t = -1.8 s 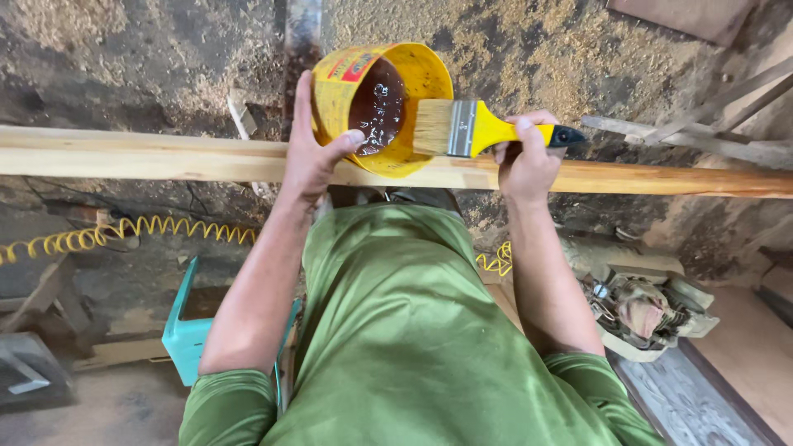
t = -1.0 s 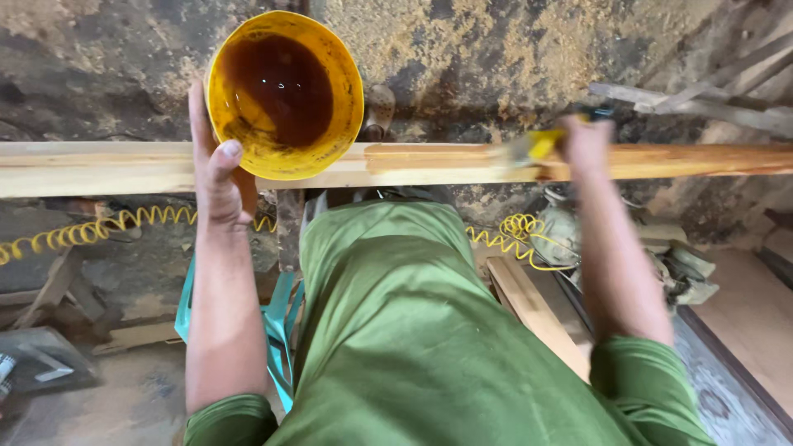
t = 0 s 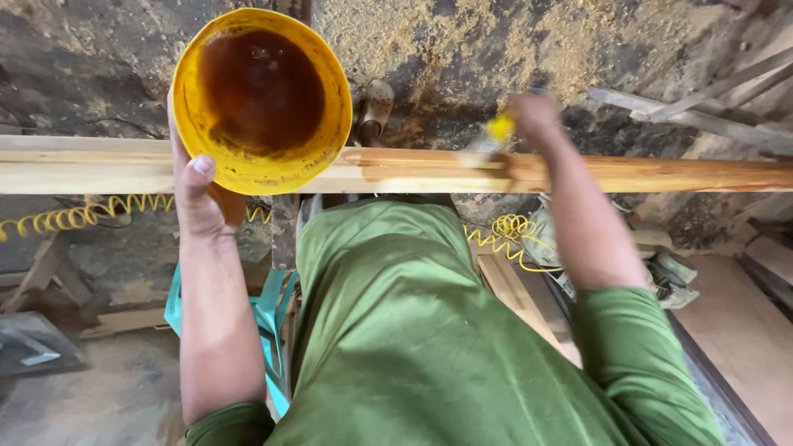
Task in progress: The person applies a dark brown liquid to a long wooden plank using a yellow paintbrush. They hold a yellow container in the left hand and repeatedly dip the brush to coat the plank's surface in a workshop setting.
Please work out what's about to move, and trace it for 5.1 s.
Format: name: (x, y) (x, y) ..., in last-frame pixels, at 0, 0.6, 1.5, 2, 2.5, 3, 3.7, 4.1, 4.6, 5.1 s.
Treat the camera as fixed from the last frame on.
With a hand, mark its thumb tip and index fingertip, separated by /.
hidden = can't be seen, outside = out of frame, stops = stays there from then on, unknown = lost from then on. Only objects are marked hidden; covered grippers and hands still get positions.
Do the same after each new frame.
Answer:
yellow plastic container: (261, 102) (317, 99) (297, 195) (167, 230) (134, 270) (255, 267) (250, 292) (146, 297) outside outside
yellow paintbrush with black tip: (499, 129) (426, 131) (356, 80) (525, 155) (400, 236) (404, 236) (410, 241) (459, 237) (113, 248) (281, 216)
left hand: (213, 161)/(192, 80) (273, 152)/(255, 77) (270, 273)/(243, 200) (124, 311)/(122, 224) (72, 340)/(59, 237) (198, 314)/(213, 242) (201, 349)/(205, 274) (78, 366)/(93, 268) outside outside
right hand: (512, 106)/(513, 112) (448, 111)/(449, 116) (349, 96)/(358, 111) (530, 136)/(533, 145) (407, 246)/(408, 245) (401, 245)/(403, 248) (411, 247)/(405, 252) (449, 232)/(453, 229) (120, 265)/(125, 262) (285, 224)/(270, 222)

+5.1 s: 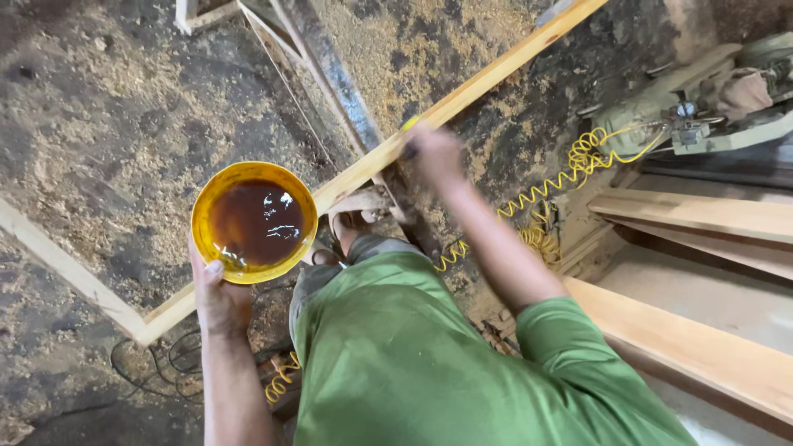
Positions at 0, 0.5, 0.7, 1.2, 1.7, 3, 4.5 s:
yellow plastic container: (254, 222) (269, 185) (272, 176) (258, 169) (253, 160) (210, 156) (171, 188)
yellow paintbrush with black tip: (410, 133) (468, 97) (493, 63) (373, 86) (284, 133) (372, 127) (446, 78)
left hand: (222, 263)/(209, 207) (239, 220)/(238, 180) (245, 212)/(244, 174) (234, 206)/(195, 178) (259, 187)/(187, 172) (175, 184)/(157, 174) (125, 222)/(119, 195)
right hand: (416, 136)/(407, 146) (472, 79)/(469, 85) (487, 61)/(489, 68) (377, 86)/(379, 86) (285, 136)/(289, 131) (380, 130)/(385, 125) (435, 58)/(444, 59)

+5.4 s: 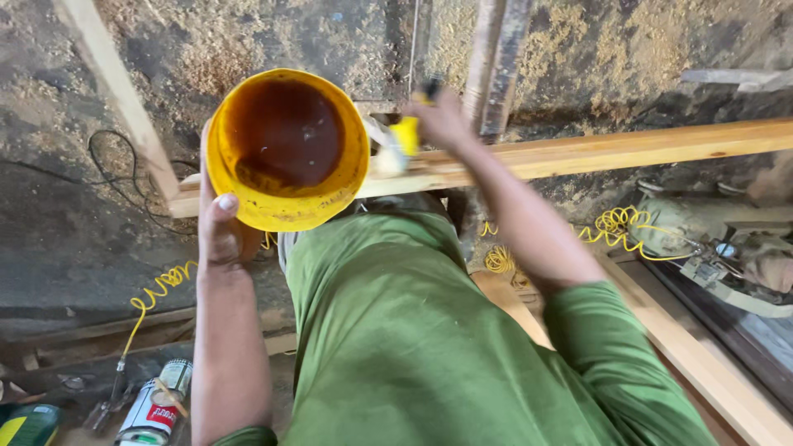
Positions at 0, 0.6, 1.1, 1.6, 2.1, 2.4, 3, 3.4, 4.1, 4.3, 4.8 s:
yellow plastic container: (287, 150) (88, 146) (76, 162) (100, 158) (149, 143) (135, 160) (117, 149) (117, 153) outside outside outside
yellow paintbrush with black tip: (406, 130) (294, 136) (455, 114) (335, 129) (525, 106) (368, 145) (596, 98) (420, 127) (218, 129) (291, 119) (291, 123)
left hand: (234, 200)/(222, 119) outside/(10, 112) outside/(9, 122) (0, 208)/(36, 122) (58, 190)/(90, 104) (44, 219)/(72, 138) (33, 198)/(77, 129) (3, 198)/(49, 112) outside outside outside
right hand: (416, 104)/(425, 109) (296, 120)/(309, 119) (447, 99)/(450, 103) (337, 108)/(340, 111) (517, 84)/(529, 90) (356, 124)/(371, 127) (583, 93)/(602, 95) (408, 113)/(418, 110) (216, 108)/(219, 114) (283, 95)/(287, 98) (283, 98)/(286, 105)

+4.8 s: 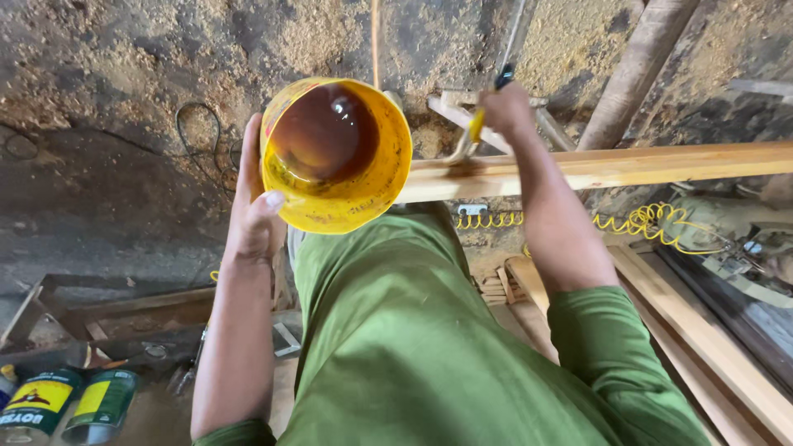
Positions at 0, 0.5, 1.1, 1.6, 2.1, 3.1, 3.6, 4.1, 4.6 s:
yellow plastic container: (336, 156) (363, 139) (367, 143) (407, 142) (431, 138) (351, 149) (325, 145) (311, 141) (332, 152)
yellow paintbrush with black tip: (480, 120) (536, 128) (417, 86) (640, 153) (488, 135) (443, 149) (598, 172) (421, 209) (441, 146)
left hand: (281, 196)/(260, 116) (310, 178)/(287, 96) (316, 183)/(288, 100) (366, 175)/(330, 91) (411, 175)/(353, 84) (305, 197)/(269, 111) (270, 183)/(249, 98) (254, 180)/(233, 93) (273, 195)/(253, 104)
right hand: (478, 97)/(477, 103) (537, 109)/(539, 112) (402, 92)/(416, 105) (669, 157)/(679, 157) (498, 136)/(503, 140) (456, 133)/(457, 141) (606, 164)/(617, 162) (432, 206)/(434, 209) (455, 132)/(463, 134)

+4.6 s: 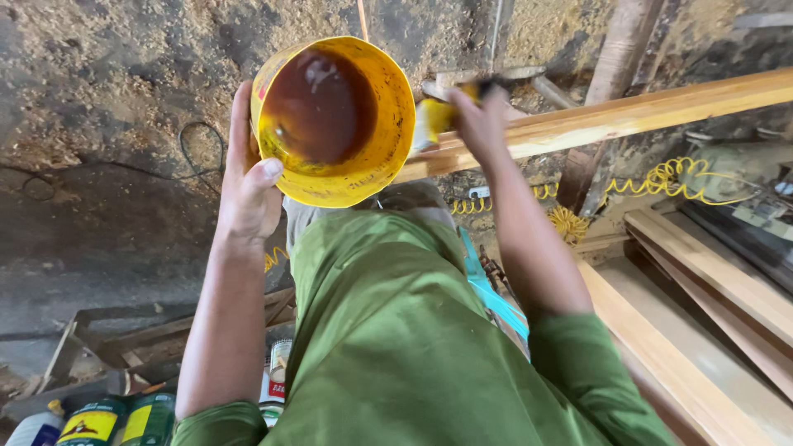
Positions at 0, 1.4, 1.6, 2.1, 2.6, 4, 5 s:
yellow plastic container: (333, 121) (434, 108) (468, 119) (532, 152) (517, 208) (540, 231) (610, 141)
yellow paintbrush with black tip: (444, 114) (596, 103) (679, 90) (678, 146) (517, 205) (596, 169) (747, 94)
left hand: (280, 167)/(248, 85) (401, 145)/(353, 68) (437, 155)/(388, 74) (519, 193)/(473, 102) (503, 260)/(464, 163) (519, 275)/(501, 182) (608, 180)/(568, 120)
right hand: (455, 97)/(465, 99) (607, 79)/(618, 83) (685, 81)/(695, 86) (690, 149)/(681, 156) (518, 197)/(524, 194) (612, 169)/(610, 171) (775, 77)/(778, 85)

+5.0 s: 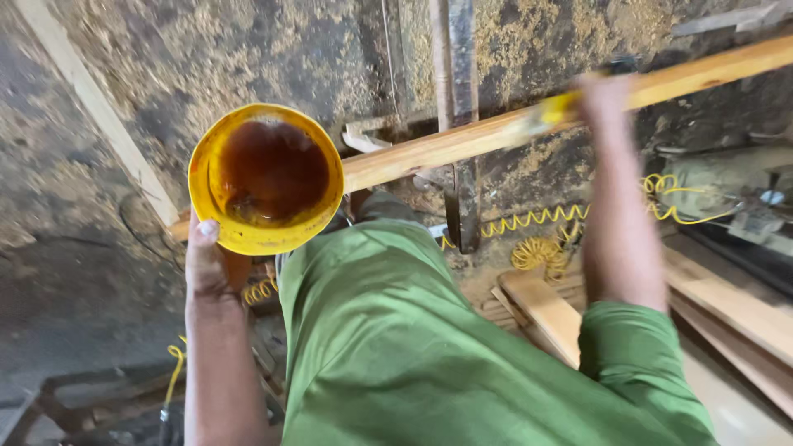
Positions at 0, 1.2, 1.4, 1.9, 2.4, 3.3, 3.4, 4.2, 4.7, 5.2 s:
yellow plastic container: (266, 180) (169, 98) (159, 101) (162, 108) (170, 119) (208, 120) (223, 118) (468, 167) (562, 185) (639, 138)
yellow paintbrush with black tip: (561, 107) (384, 126) (403, 116) (449, 93) (419, 125) (551, 87) (527, 90) (618, 67) (708, 80) (777, 41)
left hand: (216, 223)/(222, 164) (76, 125)/(111, 82) (67, 128)/(100, 85) (69, 137)/(106, 88) (77, 147)/(116, 92) (121, 143)/(156, 87) (139, 138)/(171, 83) (444, 186)/(445, 143) (539, 208)/(529, 162) (635, 161)/(607, 125)
right hand: (578, 85)/(589, 93) (371, 111)/(384, 114) (299, 105)/(312, 112) (447, 74)/(453, 81) (422, 103)/(430, 109) (553, 66)/(560, 73) (533, 68)/(550, 72) (645, 53)/(642, 62) (744, 51)/(735, 64) outside/(790, 46)

